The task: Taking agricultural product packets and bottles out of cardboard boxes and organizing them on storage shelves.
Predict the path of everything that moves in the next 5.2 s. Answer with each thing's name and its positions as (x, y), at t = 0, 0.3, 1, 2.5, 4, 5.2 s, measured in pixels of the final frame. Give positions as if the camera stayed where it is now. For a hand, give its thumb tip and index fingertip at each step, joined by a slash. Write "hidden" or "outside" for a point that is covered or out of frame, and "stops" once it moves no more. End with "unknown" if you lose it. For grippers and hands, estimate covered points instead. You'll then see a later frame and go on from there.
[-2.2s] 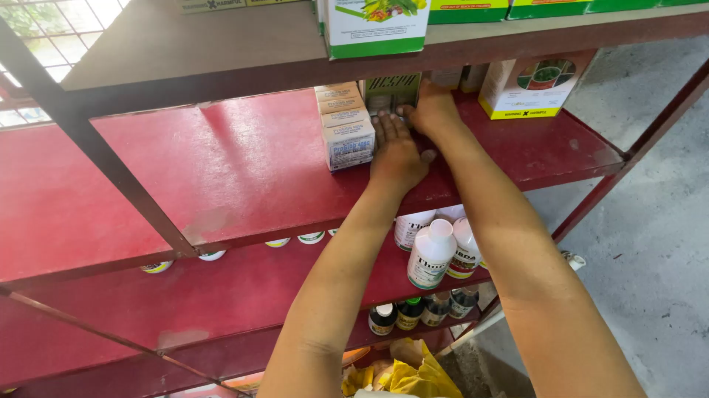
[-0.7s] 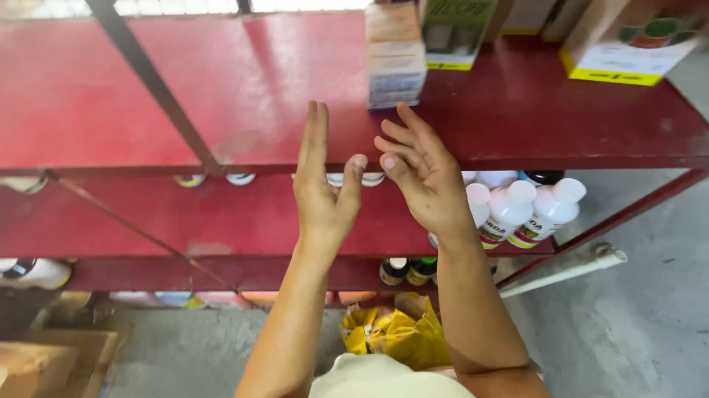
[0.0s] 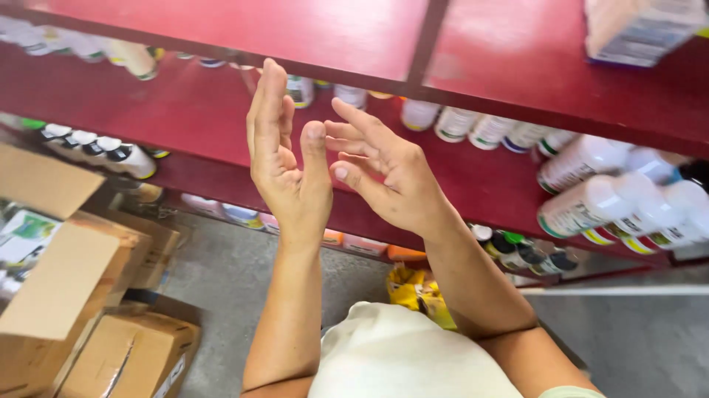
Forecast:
white Z-10 Xtra packet: hidden hidden (4, 300) (4, 300) (39, 276) outside
left hand: (314, 120)/(277, 82) (133, 163)/(75, 131) outside (20, 235)/(8, 233) (55, 282)/(58, 284) outside
right hand: (338, 171)/(338, 103) (200, 195)/(181, 129) outside (25, 228)/outside (64, 237)/(59, 232) outside

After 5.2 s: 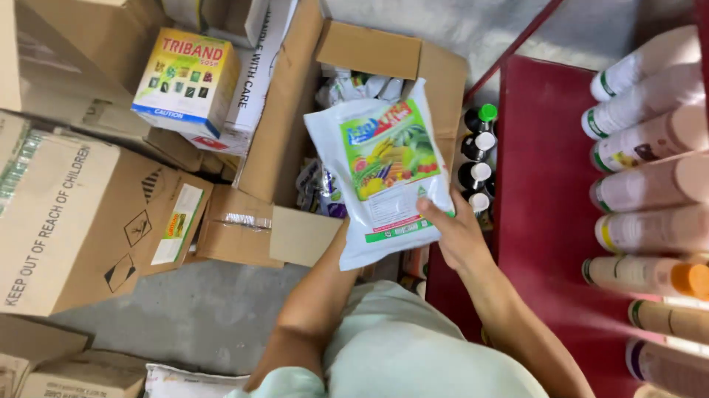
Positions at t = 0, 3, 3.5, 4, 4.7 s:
white Z-10 Xtra packet: (380, 174) outside outside outside hidden
right hand: (424, 207)/(424, 188) outside outside outside unknown

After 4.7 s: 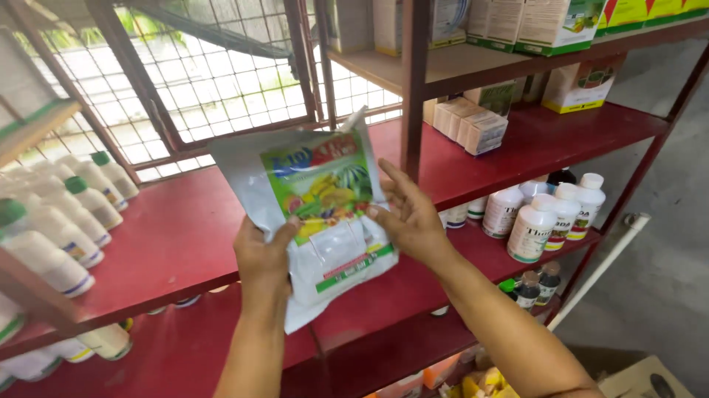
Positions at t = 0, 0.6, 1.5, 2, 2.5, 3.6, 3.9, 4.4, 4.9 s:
white Z-10 Xtra packet: (316, 216) (349, 165) (350, 120) (355, 110) (352, 108) (355, 111) (348, 109) (340, 124) (340, 124)
left hand: (297, 220)/(286, 202) (327, 138)/(329, 129) (330, 107)/(324, 98) (341, 103)/(336, 91) (345, 136)/(336, 119) (349, 135)/(328, 118) (360, 152)/(327, 128) (366, 217)/(350, 189) (321, 317)/(311, 292)
right hand: (372, 213)/(381, 162) (394, 155)/(383, 154) (374, 115)/(375, 110) (377, 123)/(380, 113) (384, 128)/(384, 112) (386, 130)/(394, 110) (373, 151)/(378, 121) (417, 199)/(419, 175) (331, 308)/(325, 282)

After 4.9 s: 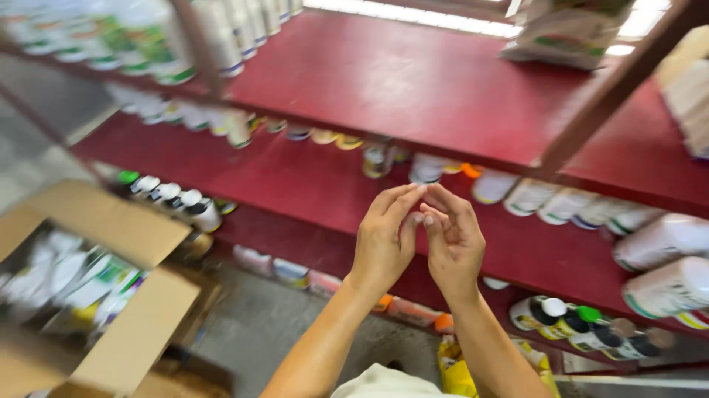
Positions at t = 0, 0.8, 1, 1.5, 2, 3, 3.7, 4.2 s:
white Z-10 Xtra packet: hidden (22, 301) (22, 301) (22, 301) (22, 301) (48, 300) (82, 323) (140, 328)
left hand: (415, 214)/(421, 186) (165, 336)/(135, 314) (145, 305)/(118, 284) (110, 280)/(82, 263) (72, 287)/(46, 273) (72, 313)/(57, 312) (144, 309)/(140, 300) (156, 346)/(155, 342)
right hand: (428, 213)/(438, 186) (182, 324)/(157, 304) (163, 295)/(137, 277) (124, 273)/(97, 260) (92, 277)/(58, 268) (129, 298)/(119, 294) (137, 276)/(135, 269) (178, 318)/(192, 306)

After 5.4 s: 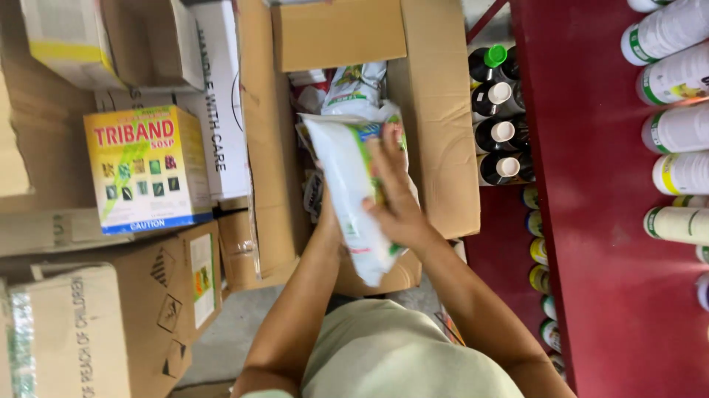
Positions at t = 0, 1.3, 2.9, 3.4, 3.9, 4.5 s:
white Z-10 Xtra packet: (360, 188) (447, 264) outside outside outside outside
left hand: (330, 166)/(372, 155) (408, 217)/(416, 172) outside unknown
right hand: (357, 207)/(369, 143) (439, 245)/(430, 181) outside/(449, 395) outside outside outside

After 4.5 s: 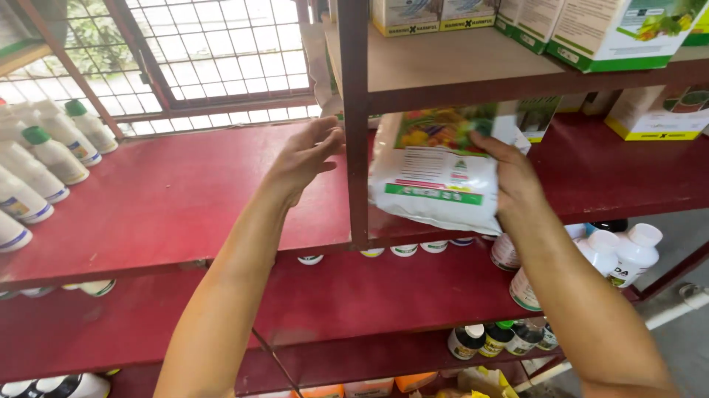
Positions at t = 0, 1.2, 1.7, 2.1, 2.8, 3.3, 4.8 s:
white Z-10 Xtra packet: (440, 166) (370, 123) (368, 94) (369, 100) (375, 84) (361, 88) (364, 80)
left hand: (335, 131)/(334, 119) (346, 102)/(343, 102) (349, 96)/(329, 73) (347, 126)/(330, 98) (362, 131)/(336, 84) (366, 126)/(317, 58) (374, 138)/(344, 84)
right hand: (476, 132)/(453, 132) (403, 122)/(406, 117) (403, 101)/(410, 96) (405, 91)/(414, 87) (401, 114)/(413, 76) (374, 121)/(389, 69) (364, 147)/(366, 80)

